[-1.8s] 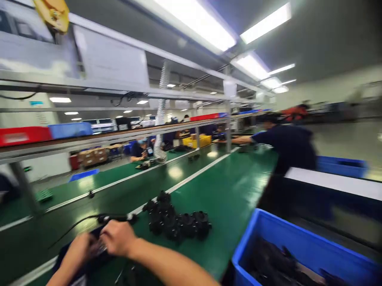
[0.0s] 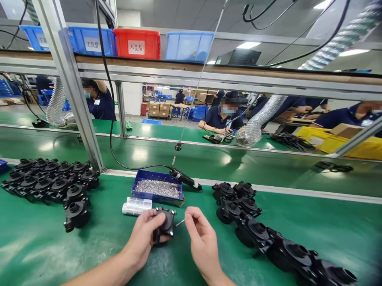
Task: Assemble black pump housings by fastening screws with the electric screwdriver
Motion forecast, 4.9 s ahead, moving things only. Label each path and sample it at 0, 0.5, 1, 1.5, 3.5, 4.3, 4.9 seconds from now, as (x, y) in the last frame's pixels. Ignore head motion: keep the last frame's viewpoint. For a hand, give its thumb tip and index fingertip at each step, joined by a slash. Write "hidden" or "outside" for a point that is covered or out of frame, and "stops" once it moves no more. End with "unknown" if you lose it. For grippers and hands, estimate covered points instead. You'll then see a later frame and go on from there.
black electric screwdriver: (186, 179) (186, 179) (186, 179) (192, 167) (182, 201) (179, 207) (177, 211)
black pump housing: (164, 224) (162, 214) (160, 215) (169, 237) (164, 232) stops
long silver screw: (180, 223) (172, 226) hidden hidden hidden hidden hidden
left hand: (168, 214)/(164, 215) (158, 208)/(159, 202) (161, 209)/(158, 205) (176, 228)/(169, 226) (168, 220)/(162, 219) (168, 218)/(165, 214) unknown
right hand: (185, 214)/(182, 218) (173, 219)/(169, 228) (177, 208)/(178, 213) (182, 172)/(188, 171) (168, 206)/(171, 194) unknown

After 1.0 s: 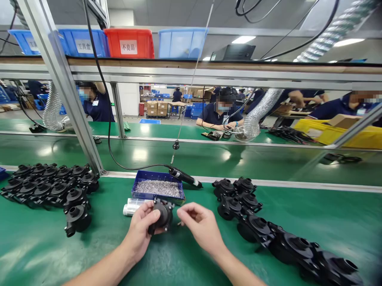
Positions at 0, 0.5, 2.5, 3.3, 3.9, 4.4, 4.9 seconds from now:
black electric screwdriver: (185, 177) (191, 166) (182, 201) (179, 206) (177, 210) (178, 196) (178, 172)
black pump housing: (161, 215) (170, 237) (166, 232) (165, 235) (165, 233) (165, 231) (165, 229)
left hand: (161, 210)/(159, 205) (177, 228)/(170, 226) (169, 220)/(163, 219) (169, 218)/(166, 214) unknown
right hand: (177, 208)/(179, 212) (181, 171)/(187, 169) (167, 207)/(169, 194) unknown

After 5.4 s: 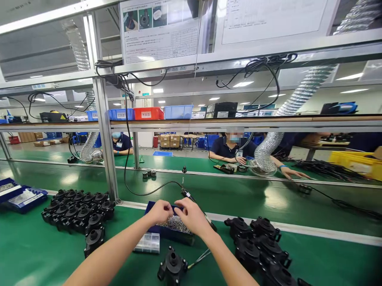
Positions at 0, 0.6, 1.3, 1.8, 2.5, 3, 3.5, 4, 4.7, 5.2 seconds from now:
black pump housing: (173, 267) (173, 267) (176, 273) (174, 274) (172, 259) (162, 254) (165, 239) (165, 238) (159, 240) (170, 285)
left hand: (177, 213)/(174, 214) (173, 236)/(164, 242) (163, 281)/(158, 282) (164, 273)/(160, 275) (164, 243)/(162, 258) (168, 246)/(166, 246) (154, 234)/(159, 230) (158, 234)/(164, 234) (159, 236)/(160, 228) (174, 274)/(173, 269)
right hand: (178, 206)/(175, 205) (175, 225)/(174, 232) (179, 258)/(177, 263) (178, 259)/(176, 263) (173, 255)/(171, 257) (167, 259)/(164, 262) (175, 241)/(173, 255) (176, 242)/(170, 249) (167, 249)/(171, 269) (187, 211)/(190, 208)

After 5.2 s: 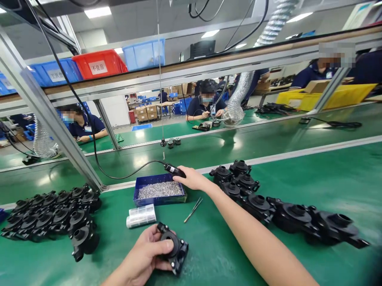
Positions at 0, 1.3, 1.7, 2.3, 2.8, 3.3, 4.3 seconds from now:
black electric screwdriver: (180, 173) (169, 208) (171, 208) (163, 212) (157, 219) (157, 221) (275, 164)
black pump housing: (173, 248) (176, 256) (178, 260) hidden hidden hidden (200, 277)
left hand: (175, 242)/(173, 234) (179, 252)/(177, 231) (180, 254)/(177, 234) unknown
right hand: (176, 177)/(178, 173) (144, 208)/(153, 202) (144, 209)/(153, 199) (140, 226)/(145, 213) (131, 237)/(141, 220) (130, 236)/(138, 222) (249, 150)/(261, 142)

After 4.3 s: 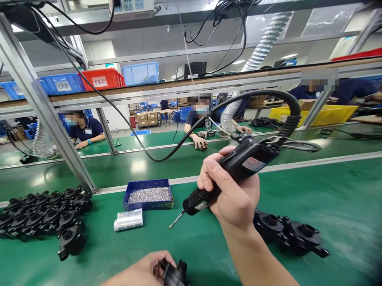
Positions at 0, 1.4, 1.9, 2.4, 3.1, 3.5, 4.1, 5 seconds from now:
black electric screwdriver: (230, 173) (174, 176) hidden hidden (180, 181) stops
black pump housing: (174, 274) hidden hidden hidden (212, 214) stops
black pump housing: (72, 241) (138, 244) hidden hidden (155, 251) (153, 250) (150, 248) (142, 237)
long silver screw: hidden hidden hidden hidden hidden (156, 241) (155, 240) (158, 226)
left hand: outside/(171, 262) (143, 256)/(143, 240) unknown
right hand: (209, 161)/(220, 155) (171, 175)/(171, 172) unknown

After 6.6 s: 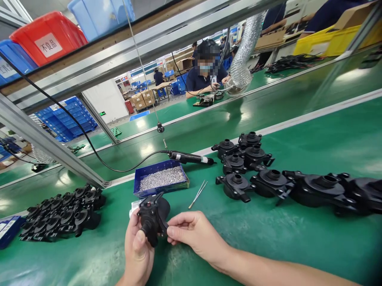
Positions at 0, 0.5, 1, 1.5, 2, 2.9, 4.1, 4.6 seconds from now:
black electric screwdriver: (191, 158) (191, 158) (191, 158) (191, 158) (191, 158) (191, 158) (142, 216) (145, 215)
black pump housing: (154, 218) (154, 217) (154, 216) (154, 215) (156, 216) (162, 231) hidden hidden
left hand: (142, 228)/(146, 207) (143, 229)/(147, 209) (144, 222)/(147, 208) (141, 217)/(148, 211) (142, 213)/(153, 215) (161, 219)/(160, 221) unknown
right hand: (165, 231)/(166, 227) (166, 231)/(166, 226) (165, 232)/(160, 224) (166, 232)/(160, 223) (165, 235)/(159, 232) (171, 162)/(173, 144) (93, 253)/(115, 224) (109, 241)/(121, 227)

